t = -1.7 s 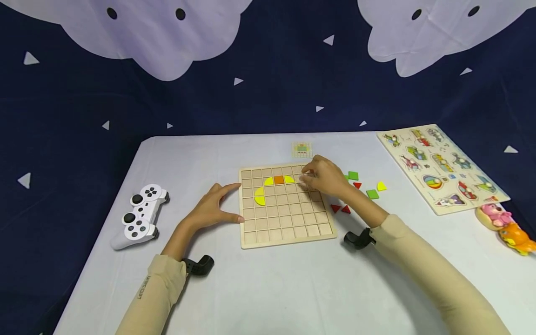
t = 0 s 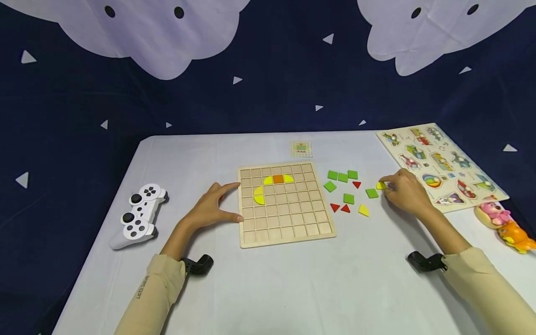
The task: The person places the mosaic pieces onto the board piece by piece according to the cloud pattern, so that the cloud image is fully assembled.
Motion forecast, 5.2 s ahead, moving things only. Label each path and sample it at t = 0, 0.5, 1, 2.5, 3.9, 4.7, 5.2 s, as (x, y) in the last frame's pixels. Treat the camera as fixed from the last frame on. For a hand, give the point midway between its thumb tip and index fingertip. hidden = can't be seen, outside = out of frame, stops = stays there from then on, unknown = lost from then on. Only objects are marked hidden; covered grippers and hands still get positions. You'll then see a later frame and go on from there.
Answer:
yellow quarter-circle mosaic piece: (380, 186) (383, 187) (382, 186) (336, 182) (303, 185) stops
right hand: (386, 187) (388, 191) (386, 191) (340, 184) (306, 187) (302, 189) (307, 185)

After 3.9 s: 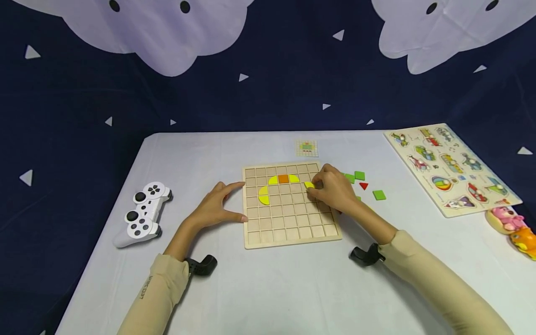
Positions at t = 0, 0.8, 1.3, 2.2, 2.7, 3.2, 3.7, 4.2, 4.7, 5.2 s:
yellow quarter-circle mosaic piece: (370, 213) (370, 213) (370, 213) (370, 213) (371, 214) (374, 213) (371, 212) (357, 205) (336, 201) (323, 199)
right hand: (312, 187) (308, 190) (312, 185) (372, 209) (373, 215) (375, 215) (374, 215) (360, 208) (338, 204) (326, 200)

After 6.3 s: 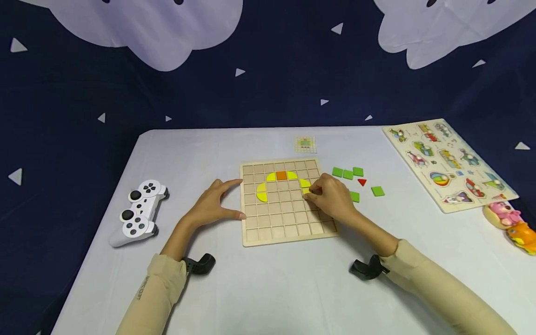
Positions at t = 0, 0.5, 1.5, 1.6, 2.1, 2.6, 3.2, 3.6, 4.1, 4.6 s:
green square mosaic piece: (354, 196) (354, 196) (354, 197) (354, 197) (353, 200) (344, 196) (333, 195) (322, 195) (298, 191) (280, 189)
right hand: (309, 195) (311, 194) (356, 198) (357, 199) (357, 204) (348, 199) (337, 199) (325, 199) (301, 192) (282, 190)

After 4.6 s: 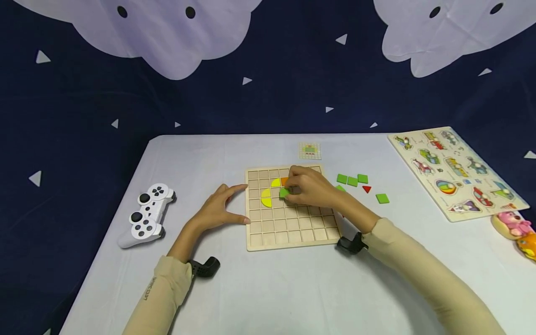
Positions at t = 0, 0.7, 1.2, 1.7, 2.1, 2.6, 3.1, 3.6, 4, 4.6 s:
green square mosaic piece: (342, 179) (342, 179) (342, 179) (342, 179) (342, 179) (342, 179) (341, 179) (323, 182) (303, 185) (291, 189)
right hand: (286, 195) (280, 195) (279, 195) (280, 192) (315, 178) (346, 179) (344, 182) (326, 184) (306, 187) (293, 191)

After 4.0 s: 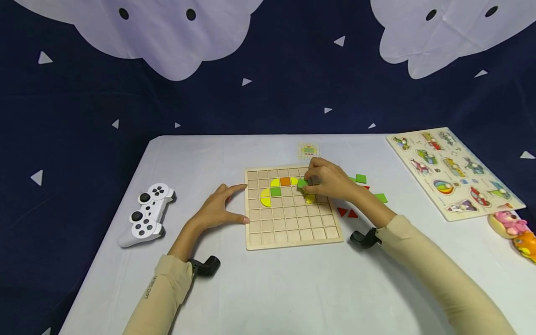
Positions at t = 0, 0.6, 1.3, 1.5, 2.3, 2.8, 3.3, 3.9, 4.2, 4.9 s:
green square mosaic piece: (302, 184) (290, 189) stops
green square mosaic piece: (338, 189) (338, 189) (338, 189) (338, 189) (338, 189) (338, 189) (338, 190) (337, 189) (328, 186) (302, 189)
right hand: (305, 186) (292, 191) (289, 194) (289, 193) (290, 188) (323, 188) (339, 192) (339, 192) (330, 188) (303, 191)

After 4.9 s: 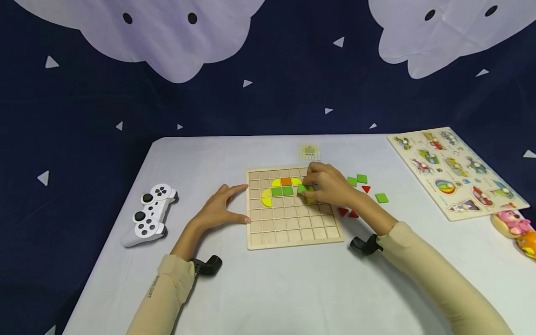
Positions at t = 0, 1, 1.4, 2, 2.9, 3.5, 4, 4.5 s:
green square mosaic piece: (352, 181) (352, 181) (352, 181) (352, 181) (337, 186) (308, 197) (289, 201) (278, 200)
right hand: (304, 191) (299, 192) (315, 181) (355, 183) (341, 189) (312, 200) (292, 204) (281, 203)

